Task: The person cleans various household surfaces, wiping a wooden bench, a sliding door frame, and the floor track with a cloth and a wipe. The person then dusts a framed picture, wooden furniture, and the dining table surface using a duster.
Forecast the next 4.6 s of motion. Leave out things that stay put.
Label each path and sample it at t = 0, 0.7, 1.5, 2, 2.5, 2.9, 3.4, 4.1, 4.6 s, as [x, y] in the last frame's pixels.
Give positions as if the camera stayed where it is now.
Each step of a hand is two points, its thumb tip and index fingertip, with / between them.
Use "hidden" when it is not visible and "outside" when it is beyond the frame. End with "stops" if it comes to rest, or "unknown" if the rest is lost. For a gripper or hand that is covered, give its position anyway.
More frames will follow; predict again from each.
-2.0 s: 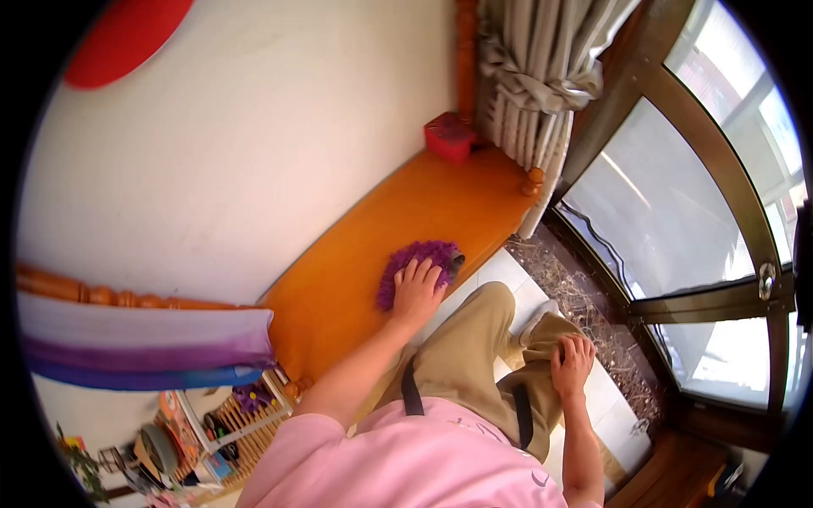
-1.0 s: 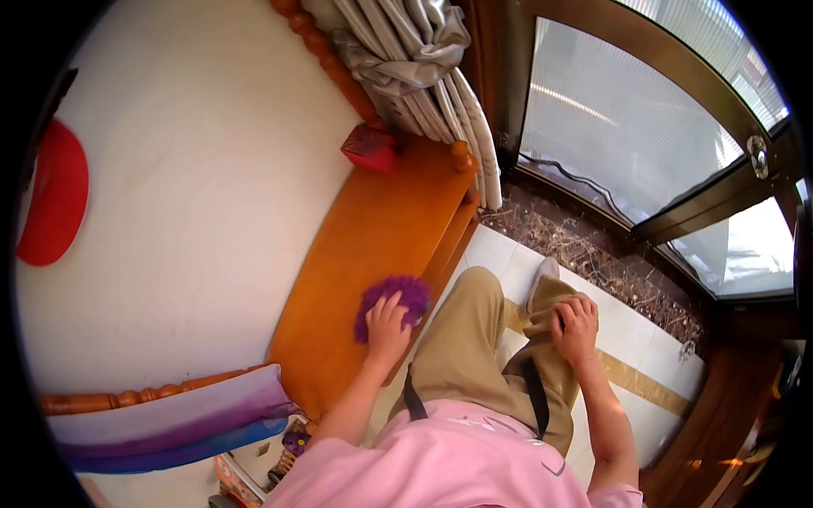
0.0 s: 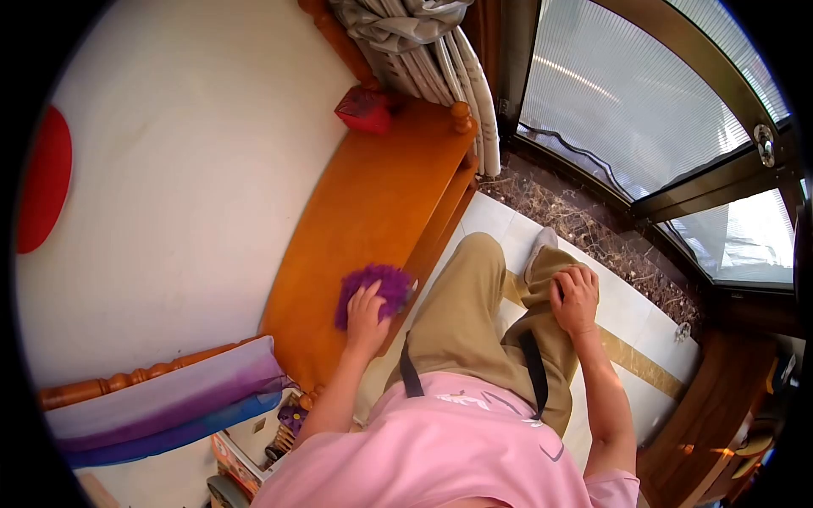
purple chenille duster head: [373, 291] [386, 228] [349, 272] [347, 290] [347, 289] [347, 291] [353, 243] [352, 222] [311, 272]
left hand: [386, 313]/[382, 302] [403, 241]/[393, 226] [369, 281]/[355, 271] [364, 298]/[351, 287] [364, 297]/[351, 287] [364, 296]/[351, 287] [370, 247]/[355, 237] [373, 221]/[359, 213] [325, 270]/[313, 262]
right hand: [555, 283]/[558, 277] [553, 283]/[558, 276] [604, 372]/[574, 336] unknown

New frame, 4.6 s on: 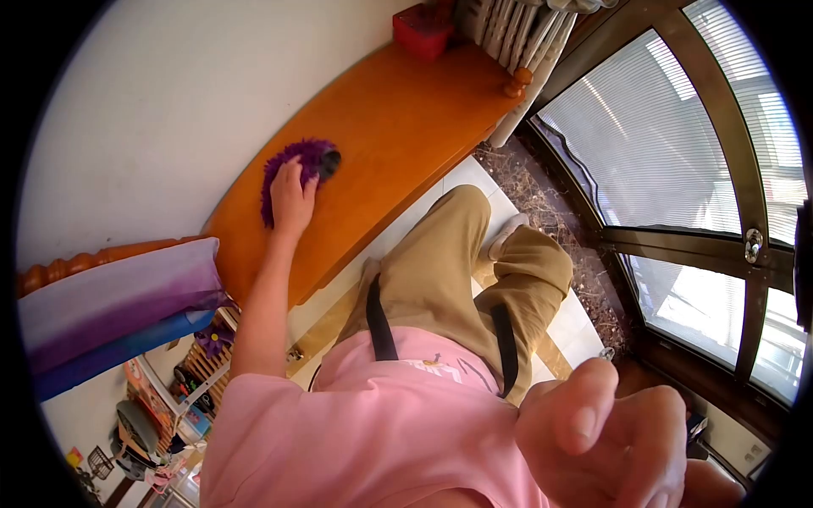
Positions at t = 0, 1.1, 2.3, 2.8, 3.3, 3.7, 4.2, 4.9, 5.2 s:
purple chenille duster head: [297, 173] [354, 145] [336, 178] [368, 208] [410, 172] [313, 172] [348, 206] [394, 182] [354, 130]
left hand: [314, 176]/[303, 162] [387, 157]/[374, 142] [359, 185]/[345, 172] [374, 228]/[373, 211] [422, 194]/[418, 177] [323, 178]/[311, 158] [347, 227]/[348, 209] [392, 206]/[396, 187] [351, 143]/[341, 134]

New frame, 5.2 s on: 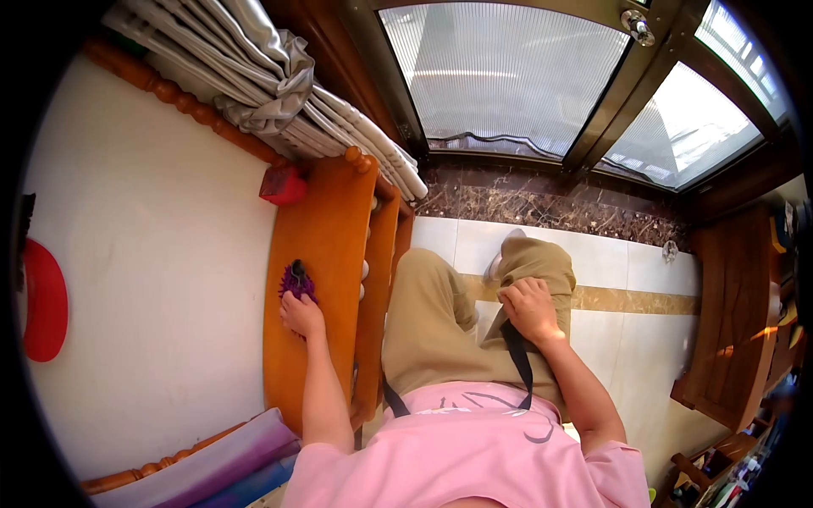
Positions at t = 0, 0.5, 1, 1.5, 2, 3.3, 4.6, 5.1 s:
purple chenille duster head: [297, 287] [483, 248] [597, 160] [662, 93] [615, 116] [557, 173] [541, 166] [502, 168]
left hand: [302, 296]/[292, 296] [466, 276]/[456, 244] [414, 329]/[413, 323] [499, 256]/[498, 261] [534, 201]/[533, 204] [562, 144]/[562, 144] [552, 131]/[552, 129] [537, 119]/[537, 118]
right hand: [506, 297]/[508, 296] [495, 251]/[488, 232] [619, 157]/[613, 141] [669, 89]/[674, 86] [620, 112]/[627, 114] [568, 173]/[567, 173] [552, 164]/[551, 169] [513, 166]/[511, 167]

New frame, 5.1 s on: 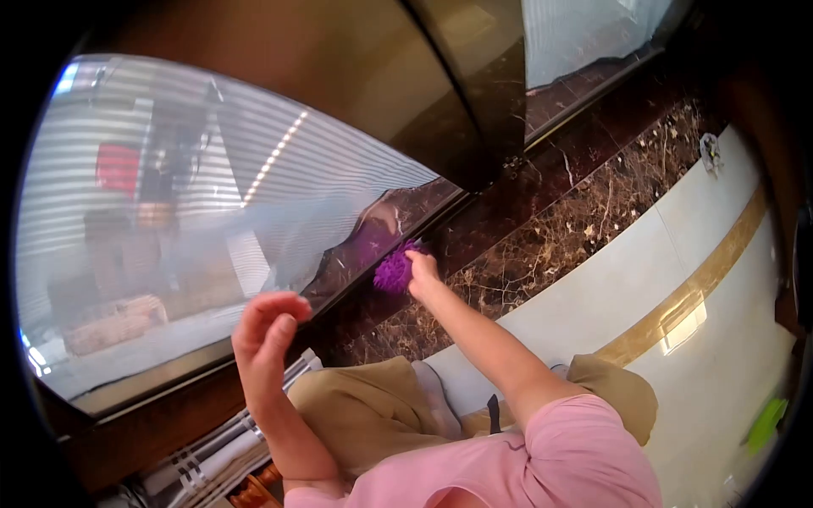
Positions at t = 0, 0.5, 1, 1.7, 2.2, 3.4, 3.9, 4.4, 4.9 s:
purple chenille duster head: [398, 267] [367, 306] [349, 305] [359, 292] [374, 275] [456, 213] [333, 330] [422, 249] [489, 194]
left hand: [291, 317]/[294, 300] [367, 311]/[367, 296] [337, 310]/[338, 299] [353, 290]/[350, 286] [366, 268]/[367, 261] [453, 237]/[466, 215] [328, 333]/[324, 327] [409, 243]/[419, 236] [432, 239]/[431, 215]
right hand: [407, 250]/[408, 247] [362, 307]/[363, 312] [475, 333]/[465, 314] [469, 334]/[454, 316] [486, 329]/[472, 310] [509, 335]/[496, 324] [503, 331]/[491, 320] [512, 321]/[503, 309] [502, 189]/[505, 175]

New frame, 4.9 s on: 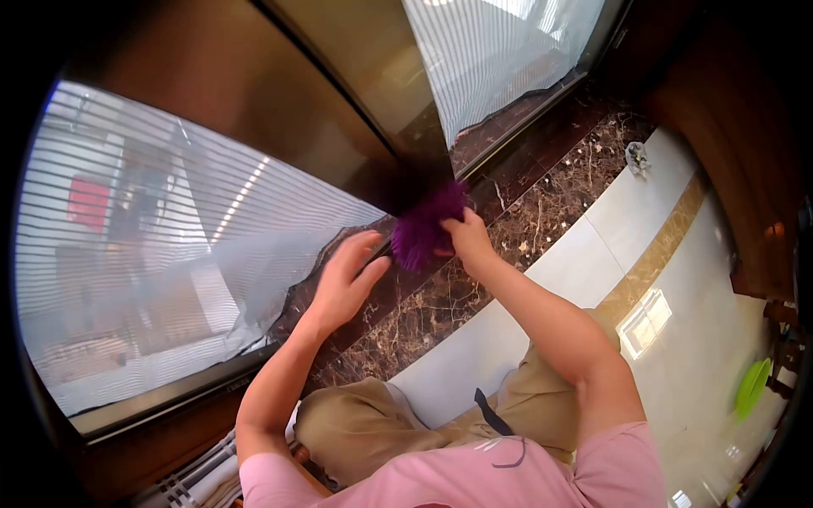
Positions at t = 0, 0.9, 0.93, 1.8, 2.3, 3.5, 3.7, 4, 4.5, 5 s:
purple chenille duster head: [426, 225] [423, 157] [426, 158] [469, 172] [463, 127] [476, 150] [472, 170] [487, 110] [457, 159] [509, 112]
left hand: [380, 263]/[378, 244] [347, 51]/[318, 4] [346, 49]/[317, 3] [348, 47]/[317, 1] [351, 45]/outside [354, 45]/outside [356, 43]/outside [354, 47]/outside [297, 84]/[288, 23] [361, 135]/[324, 75]
right hand: [435, 219]/[438, 207] [409, 179]/[427, 147] [412, 176]/[430, 148] [460, 173]/[465, 181] [440, 143]/[457, 120] [466, 147]/[468, 145] [462, 162]/[460, 172] [471, 112]/[475, 104] [445, 180]/[439, 159] [500, 113]/[494, 113]

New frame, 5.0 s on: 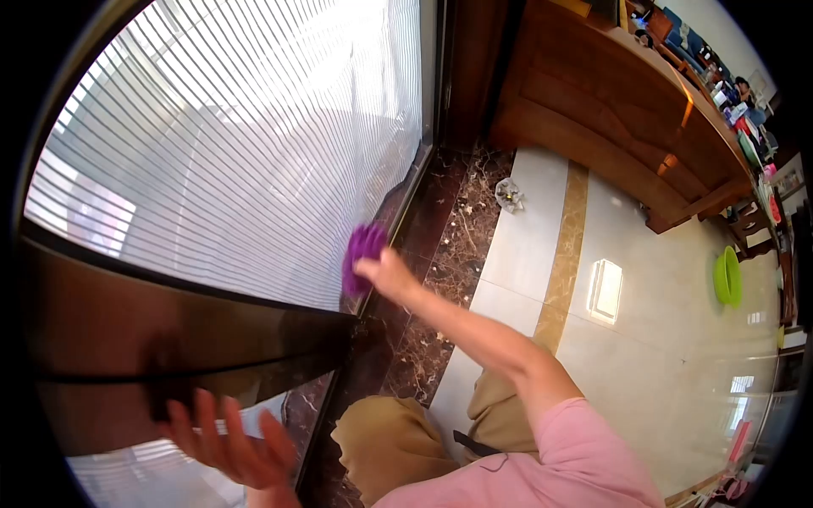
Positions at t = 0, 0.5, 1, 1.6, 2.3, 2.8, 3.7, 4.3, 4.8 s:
purple chenille duster head: [365, 258] [371, 129] [382, 179] [422, 162] [364, 294] [355, 296] [366, 329] [383, 333] [391, 337]
crumpled gray-white wipe: [509, 194] [509, 194] [509, 194] [509, 194] [485, 170] [453, 160] [440, 165] [464, 160] [459, 159]
left hand: [260, 413]/[221, 394] [363, 371]/[358, 355] [390, 237]/[389, 192] [416, 178]/[418, 161] [358, 321]/[360, 288] [349, 324]/[348, 288] [364, 354]/[358, 321] [382, 360]/[372, 328] [391, 363]/[380, 331]
right hand: [357, 264]/[353, 264] [360, 133]/[359, 137] [377, 191]/[369, 191] [463, 191]/[458, 186] [488, 169]/[489, 162] [459, 164]/[458, 159] [444, 167]/[442, 165] [468, 162]/[468, 159] [481, 150]/[480, 148]

